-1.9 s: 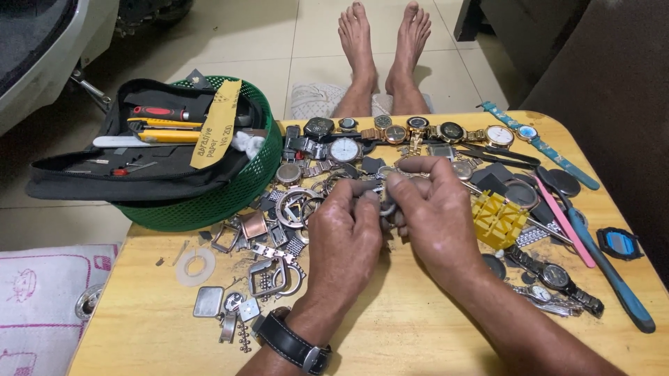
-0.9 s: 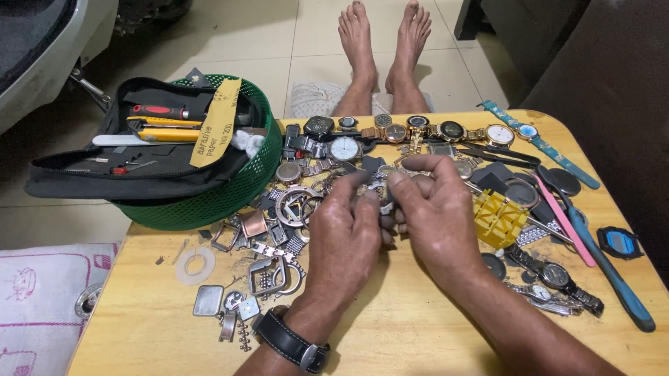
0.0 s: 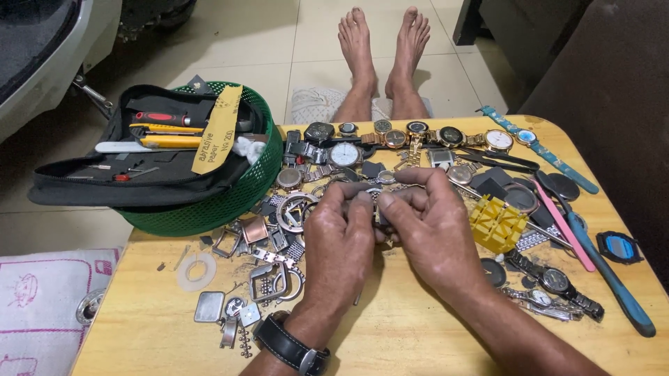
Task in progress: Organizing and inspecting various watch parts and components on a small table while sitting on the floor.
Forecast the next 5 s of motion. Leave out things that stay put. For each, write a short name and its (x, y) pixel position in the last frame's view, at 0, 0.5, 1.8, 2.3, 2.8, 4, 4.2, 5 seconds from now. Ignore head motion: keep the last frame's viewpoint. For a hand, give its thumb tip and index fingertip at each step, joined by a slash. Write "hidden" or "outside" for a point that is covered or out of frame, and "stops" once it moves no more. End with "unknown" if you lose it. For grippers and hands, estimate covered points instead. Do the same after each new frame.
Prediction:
round silver watch case: (374, 204) (380, 203) (387, 209) (372, 204) (382, 207) (385, 210) (386, 211) (375, 205)
small dark piece of sandpaper: (380, 210) (391, 196) (393, 195) (378, 212) (391, 200) (391, 202) (390, 198) (383, 208)
left hand: (359, 201)/(373, 193) (365, 200)/(373, 191) (371, 210)/(380, 200) (357, 201)/(370, 192) (365, 209)/(375, 193) (370, 205)/(383, 192) (372, 207)/(383, 196) (360, 201)/(368, 193)
right hand: (387, 199)/(398, 179) (397, 185)/(406, 174) (400, 181)/(408, 170) (381, 200)/(400, 178) (395, 187)/(407, 173) (393, 185)/(403, 174) (397, 185)/(406, 175) (388, 190)/(395, 172)

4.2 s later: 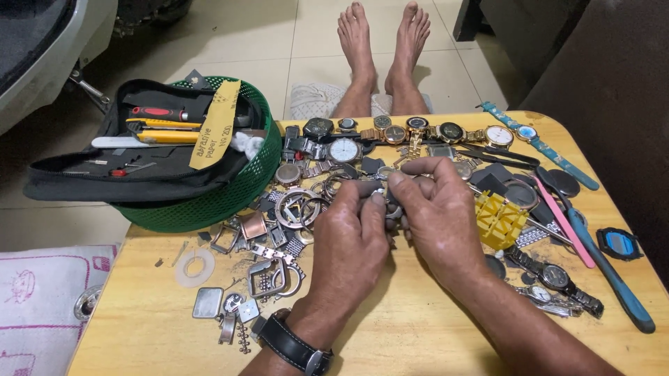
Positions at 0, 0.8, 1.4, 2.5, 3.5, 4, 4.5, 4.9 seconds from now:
round silver watch case: (388, 206) (376, 200) (376, 199) (391, 209) (378, 200) stops
small dark piece of sandpaper: (392, 193) (385, 203) (384, 206) (391, 194) (385, 203) (384, 207) (394, 195) (386, 196)
left hand: (373, 202)/(385, 190) (362, 196)/(370, 188) (361, 196)/(369, 185) (386, 207)/(386, 199) (373, 200)/(374, 189) stops
right hand: (399, 179)/(408, 170) (390, 185)/(397, 167) (390, 188)/(398, 172) (395, 183)/(400, 169) (391, 192)/(394, 180) (387, 198)/(388, 190) (400, 186)/(399, 173) (391, 196)/(388, 178)

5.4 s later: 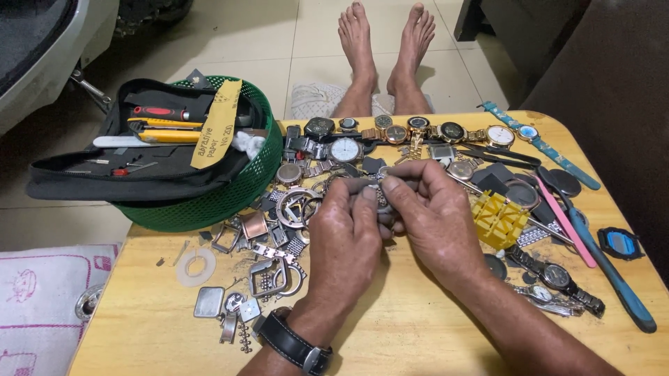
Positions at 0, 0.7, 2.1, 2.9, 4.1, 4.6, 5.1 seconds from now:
right hand: (388, 191)/(388, 179) (392, 184)/(396, 182) (395, 184)/(402, 167) (396, 186)/(401, 167) (395, 175)/(395, 170) stops

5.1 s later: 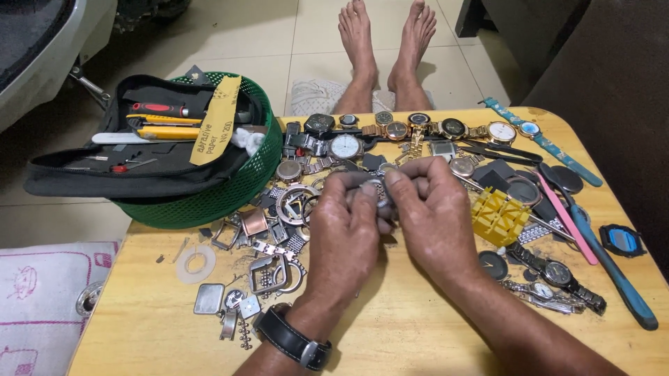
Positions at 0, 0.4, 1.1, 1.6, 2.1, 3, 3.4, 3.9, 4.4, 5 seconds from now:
round silver watch case: (379, 193) (378, 195) (382, 201) (383, 201) (378, 199) (373, 197) (391, 203) (375, 198) (380, 199) (382, 199)
small dark piece of sandpaper: (387, 184) (386, 188) (388, 188) (389, 187) (385, 196) (378, 206) (395, 188) (382, 204) (388, 197) (388, 194)
left hand: (368, 189)/(375, 180) (361, 189)/(376, 185) (364, 194)/(379, 187) (370, 192)/(381, 186) (361, 188)/(374, 183) (358, 184)/(371, 183) (373, 196)/(379, 193) (359, 189)/(372, 188) (363, 191)/(379, 190) (366, 191)/(379, 189)
right hand: (393, 175)/(395, 174) (394, 179)/(395, 178) (398, 178)/(399, 178) (393, 179)/(396, 177) (394, 181)/(396, 180) (388, 188)/(388, 187) (403, 175)/(404, 175) (390, 185)/(392, 185) stops

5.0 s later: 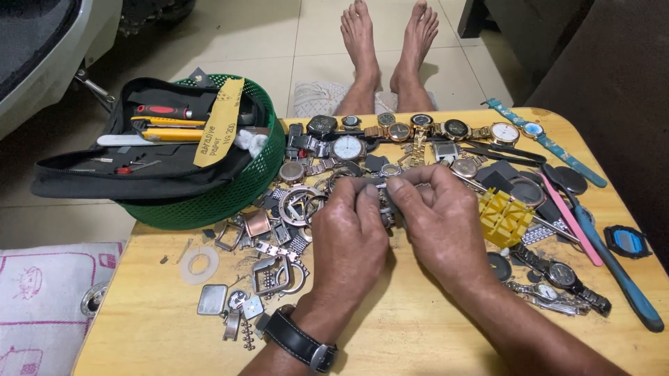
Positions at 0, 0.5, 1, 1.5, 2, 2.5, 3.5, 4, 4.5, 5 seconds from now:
round silver watch case: (384, 200) (380, 197) (399, 208) (397, 209) (394, 205) (388, 200) (390, 203) (392, 207) (385, 201) (396, 205)
left hand: (368, 191)/(381, 189) (360, 188)/(375, 187) (386, 202)/(395, 193) (387, 204)/(392, 203) (384, 202)/(387, 197) (380, 199)/(382, 195) (380, 200)/(385, 196) (383, 203)/(388, 200) (378, 194)/(379, 187) (386, 200)/(387, 200)
right hand: (397, 187)/(398, 185) (397, 185)/(399, 183) (409, 175)/(408, 173) (404, 184)/(410, 167) (402, 184)/(408, 170) (401, 190)/(405, 175) (400, 189)/(405, 174) (401, 186)/(406, 171) (397, 192)/(399, 180) (403, 183)/(406, 170)

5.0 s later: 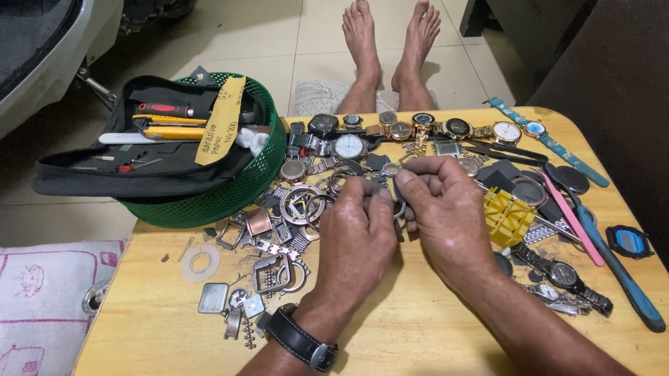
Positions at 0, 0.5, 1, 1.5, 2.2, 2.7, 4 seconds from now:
right hand: (403, 182)/(406, 170) (398, 190)/(397, 183) (399, 184)/(404, 169) (404, 177)/(403, 169) (400, 186)/(402, 175) (397, 185)/(398, 175) (402, 173)/(402, 170)

